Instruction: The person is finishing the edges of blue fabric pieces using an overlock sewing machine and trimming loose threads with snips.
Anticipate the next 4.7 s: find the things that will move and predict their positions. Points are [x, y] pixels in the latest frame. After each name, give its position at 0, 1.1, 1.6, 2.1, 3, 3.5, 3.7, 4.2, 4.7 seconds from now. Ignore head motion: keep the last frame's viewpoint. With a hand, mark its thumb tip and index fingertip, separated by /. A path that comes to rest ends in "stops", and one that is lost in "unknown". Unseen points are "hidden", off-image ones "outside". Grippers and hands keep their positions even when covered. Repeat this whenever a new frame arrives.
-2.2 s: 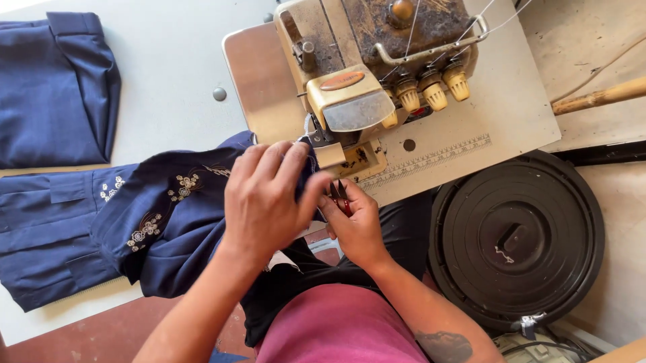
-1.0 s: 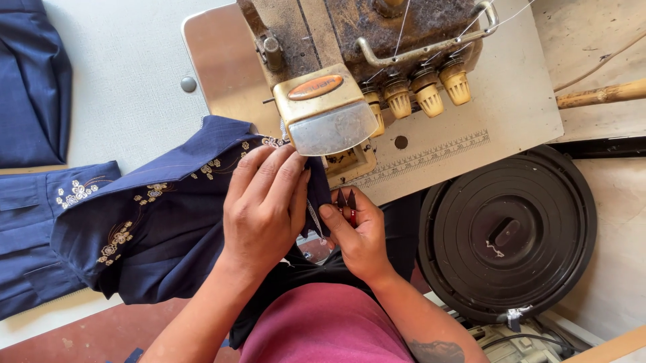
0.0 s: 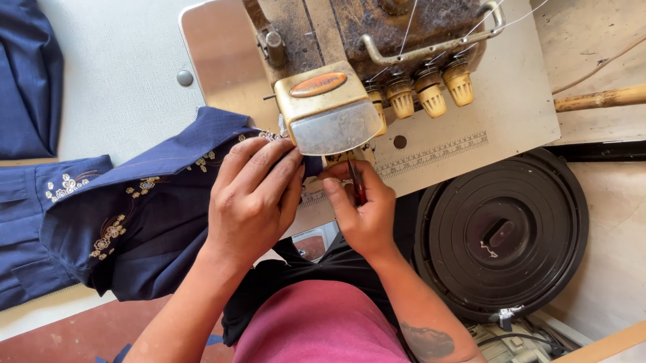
navy embroidered garment: [161, 214] [157, 216] [158, 213] [160, 214] [174, 207] [166, 200] [164, 200] [159, 187] [150, 177]
red-handled thread snips: [356, 182] [349, 166] [348, 186] [355, 200] [355, 193] [352, 188] [355, 178] [352, 168] [358, 168]
left hand: [302, 157]/[305, 151] [299, 162]/[304, 155] [297, 153]/[302, 149] [297, 151]/[301, 147] [319, 193]/[324, 173] [302, 194]/[312, 185] [300, 191]/[314, 178] [288, 178]/[307, 167] [277, 161]/[299, 154]
right hand: [330, 180]/[332, 169] [331, 154]/[337, 144] [313, 184]/[322, 177] [320, 194]/[327, 198] [323, 194]/[327, 195] [320, 187]/[325, 192] [324, 177]/[328, 184] [320, 159]/[335, 181] [328, 161]/[342, 184]

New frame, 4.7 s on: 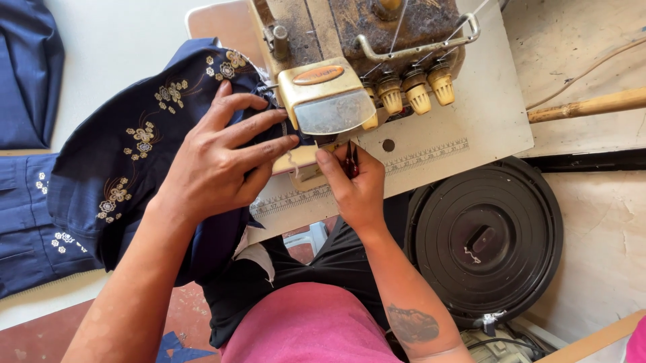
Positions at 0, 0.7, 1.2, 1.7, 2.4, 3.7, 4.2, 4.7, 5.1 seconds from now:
navy embroidered garment: [156, 156] [115, 190] [61, 243] outside outside [30, 241] outside [102, 199] [105, 192]
red-handled thread snips: [350, 161] [348, 179] [256, 144] [230, 244] [185, 264] [135, 276] [259, 228] [321, 204] [323, 197]
left hand: [277, 148]/[297, 143] [226, 139]/[224, 127] [174, 168]/[172, 168] outside outside [57, 264]/[59, 258] unknown
right hand: [322, 154]/[335, 177] [338, 180]/[340, 160] [268, 155]/[255, 139] [214, 240]/[214, 222] [141, 279]/[135, 245] [75, 292]/[91, 283] outside [297, 205]/[296, 202] [288, 198]/[300, 211]

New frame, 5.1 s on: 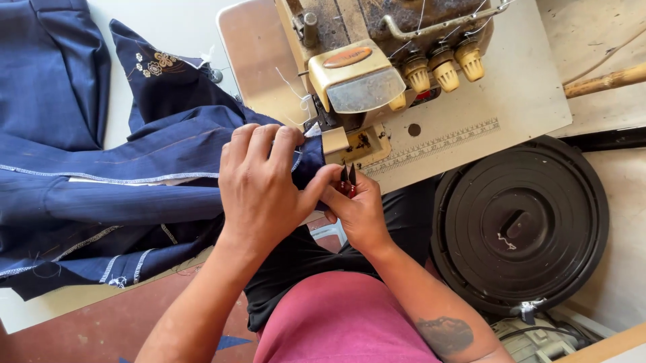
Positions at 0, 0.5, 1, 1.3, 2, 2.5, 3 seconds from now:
navy embroidered garment: [151, 182] [160, 172] [180, 167] [180, 163] [186, 157] [185, 155] [171, 147]
red-handled thread snips: [347, 182] [351, 180] [369, 178] [372, 174] [373, 166] [374, 155] [377, 150]
left hand: [336, 159]/[297, 139] [293, 140]/[302, 131] [323, 135]/[321, 125] [323, 131]/[321, 122] [322, 152]/[332, 145] [318, 143]/[339, 134] [297, 129]/[320, 122]
right hand: [314, 184]/[326, 196] [322, 181]/[325, 180] [343, 179]/[350, 181] [344, 173]/[352, 179] [346, 166]/[351, 170] [343, 155]/[348, 164] [350, 149]/[350, 165]

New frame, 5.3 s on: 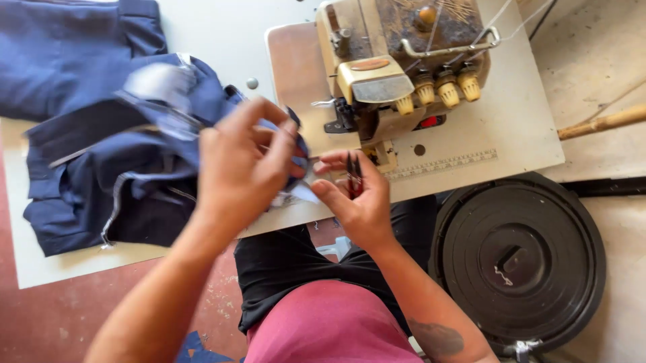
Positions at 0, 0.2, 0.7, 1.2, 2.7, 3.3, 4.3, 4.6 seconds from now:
navy embroidered garment: [151, 156] [179, 157] [184, 150] [192, 137] [205, 133] [213, 133] [227, 133] [228, 133]
red-handled thread snips: [353, 175] [356, 171] [361, 179] [348, 182] [366, 176] [370, 188] [383, 186] [384, 186]
left hand: [287, 121]/[283, 130] [320, 140]/[316, 146] [329, 162]/[322, 153] [318, 155]/[318, 153] [317, 151]/[311, 154] [335, 130]/[336, 127] [344, 150]/[347, 124] [343, 150]/[346, 122]
right hand: [315, 180]/[327, 169] [323, 170]/[327, 164] [343, 182]/[339, 180] [319, 191]/[330, 193] [344, 181]/[342, 176] [345, 188]/[356, 193] [354, 185]/[358, 191] [354, 183]/[358, 187]

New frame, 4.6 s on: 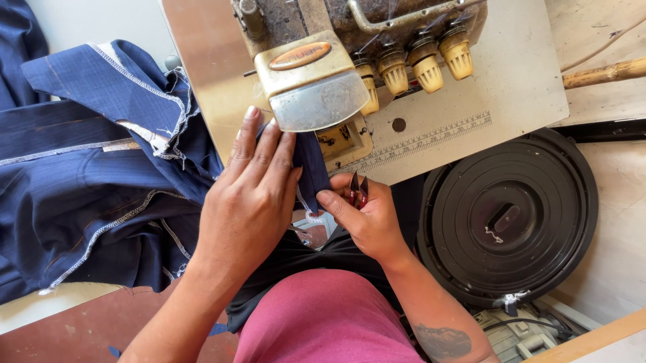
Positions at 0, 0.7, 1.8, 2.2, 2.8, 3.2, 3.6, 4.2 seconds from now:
navy embroidered garment: [126, 171] [111, 174] [113, 175] [106, 172] [105, 173] [106, 172] [102, 173] [76, 185]
red-handled thread snips: [357, 193] [334, 186] [349, 162] [364, 172] [340, 193] [343, 190] [336, 175] [372, 184]
left hand: [295, 167]/[293, 128] [248, 150]/[260, 130] [287, 176]/[301, 161] [279, 152]/[291, 144] [295, 166]/[293, 152] [286, 168]/[295, 149] [275, 153]/[287, 129] [255, 127]/[268, 97]
right hand: [321, 194]/[326, 197] [302, 188]/[285, 162] [314, 155]/[315, 168] [330, 155]/[328, 139] [327, 149]/[309, 147] [332, 154]/[310, 145] [349, 158]/[309, 128] [354, 165]/[349, 150]

